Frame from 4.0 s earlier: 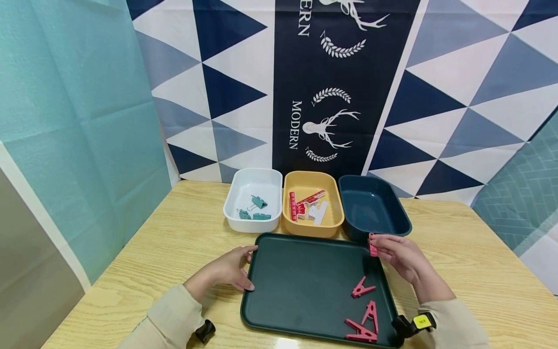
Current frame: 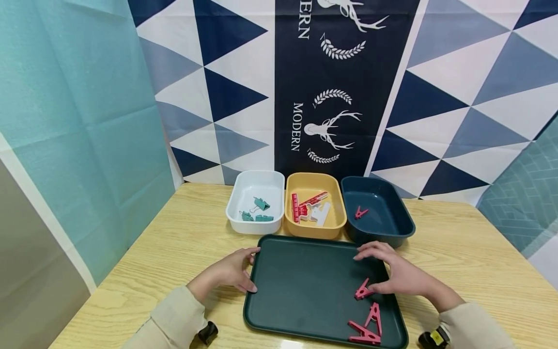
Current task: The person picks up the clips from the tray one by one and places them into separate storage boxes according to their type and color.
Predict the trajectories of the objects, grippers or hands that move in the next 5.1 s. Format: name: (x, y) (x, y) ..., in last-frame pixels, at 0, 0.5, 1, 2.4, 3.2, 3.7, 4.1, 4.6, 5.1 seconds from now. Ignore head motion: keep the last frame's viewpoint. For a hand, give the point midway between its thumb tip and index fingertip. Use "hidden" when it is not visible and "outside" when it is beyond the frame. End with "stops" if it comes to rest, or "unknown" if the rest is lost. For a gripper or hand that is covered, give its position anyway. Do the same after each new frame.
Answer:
red plastic clothespin: (364, 290) (364, 290) (364, 291) (362, 242) (369, 218) (373, 204) (369, 221) stops
right hand: (370, 273) (371, 291) (370, 292) (373, 244) (380, 215) (385, 203) (390, 196) (395, 198) (398, 208)

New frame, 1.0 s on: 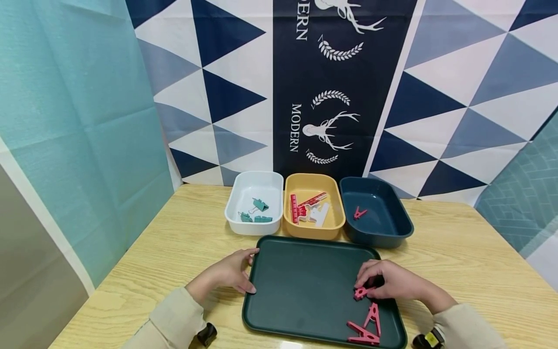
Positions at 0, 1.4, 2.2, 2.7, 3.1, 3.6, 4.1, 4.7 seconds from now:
red plastic clothespin: (363, 292) (361, 242) (367, 219) (371, 204) (367, 221) stops
right hand: (369, 293) (372, 245) (378, 215) (383, 204) (389, 196) (394, 198) (397, 209) (391, 223)

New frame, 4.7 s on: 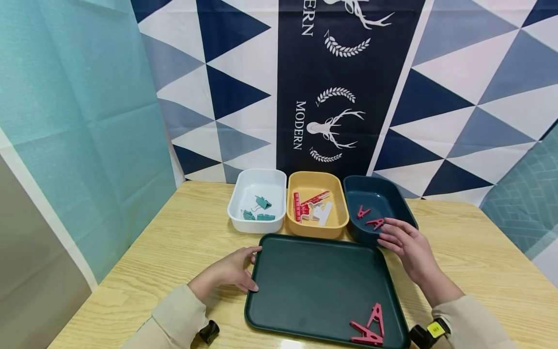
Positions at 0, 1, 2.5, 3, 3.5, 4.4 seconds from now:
red plastic clothespin: (377, 317) (377, 317) (372, 304) (378, 277) (386, 255) (383, 219)
right hand: (396, 223) (375, 277) (376, 309) (376, 279) (386, 256) (388, 222)

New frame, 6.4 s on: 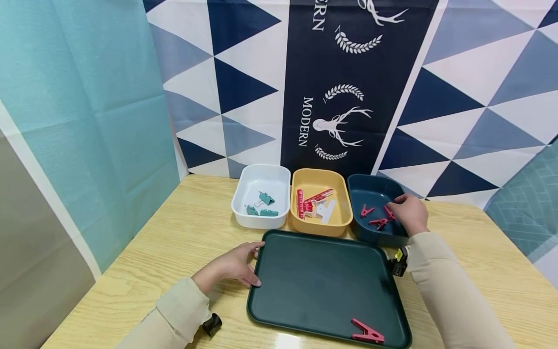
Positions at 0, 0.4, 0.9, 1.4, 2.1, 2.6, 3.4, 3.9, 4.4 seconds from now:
right hand: (401, 204) (400, 205) (395, 207) (390, 210) (384, 222) (379, 235) (363, 268) (358, 299) (361, 325)

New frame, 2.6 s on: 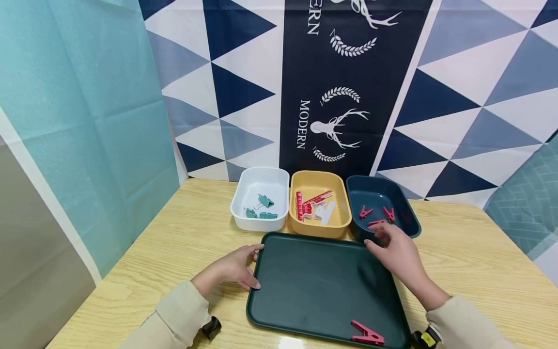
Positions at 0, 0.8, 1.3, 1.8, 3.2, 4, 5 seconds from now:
red plastic clothespin: (369, 334) (369, 334) (369, 334) (369, 334) (364, 317) (372, 283) (374, 240)
right hand: (378, 236) (361, 269) (357, 300) (360, 326) (365, 324) (373, 285) (379, 243)

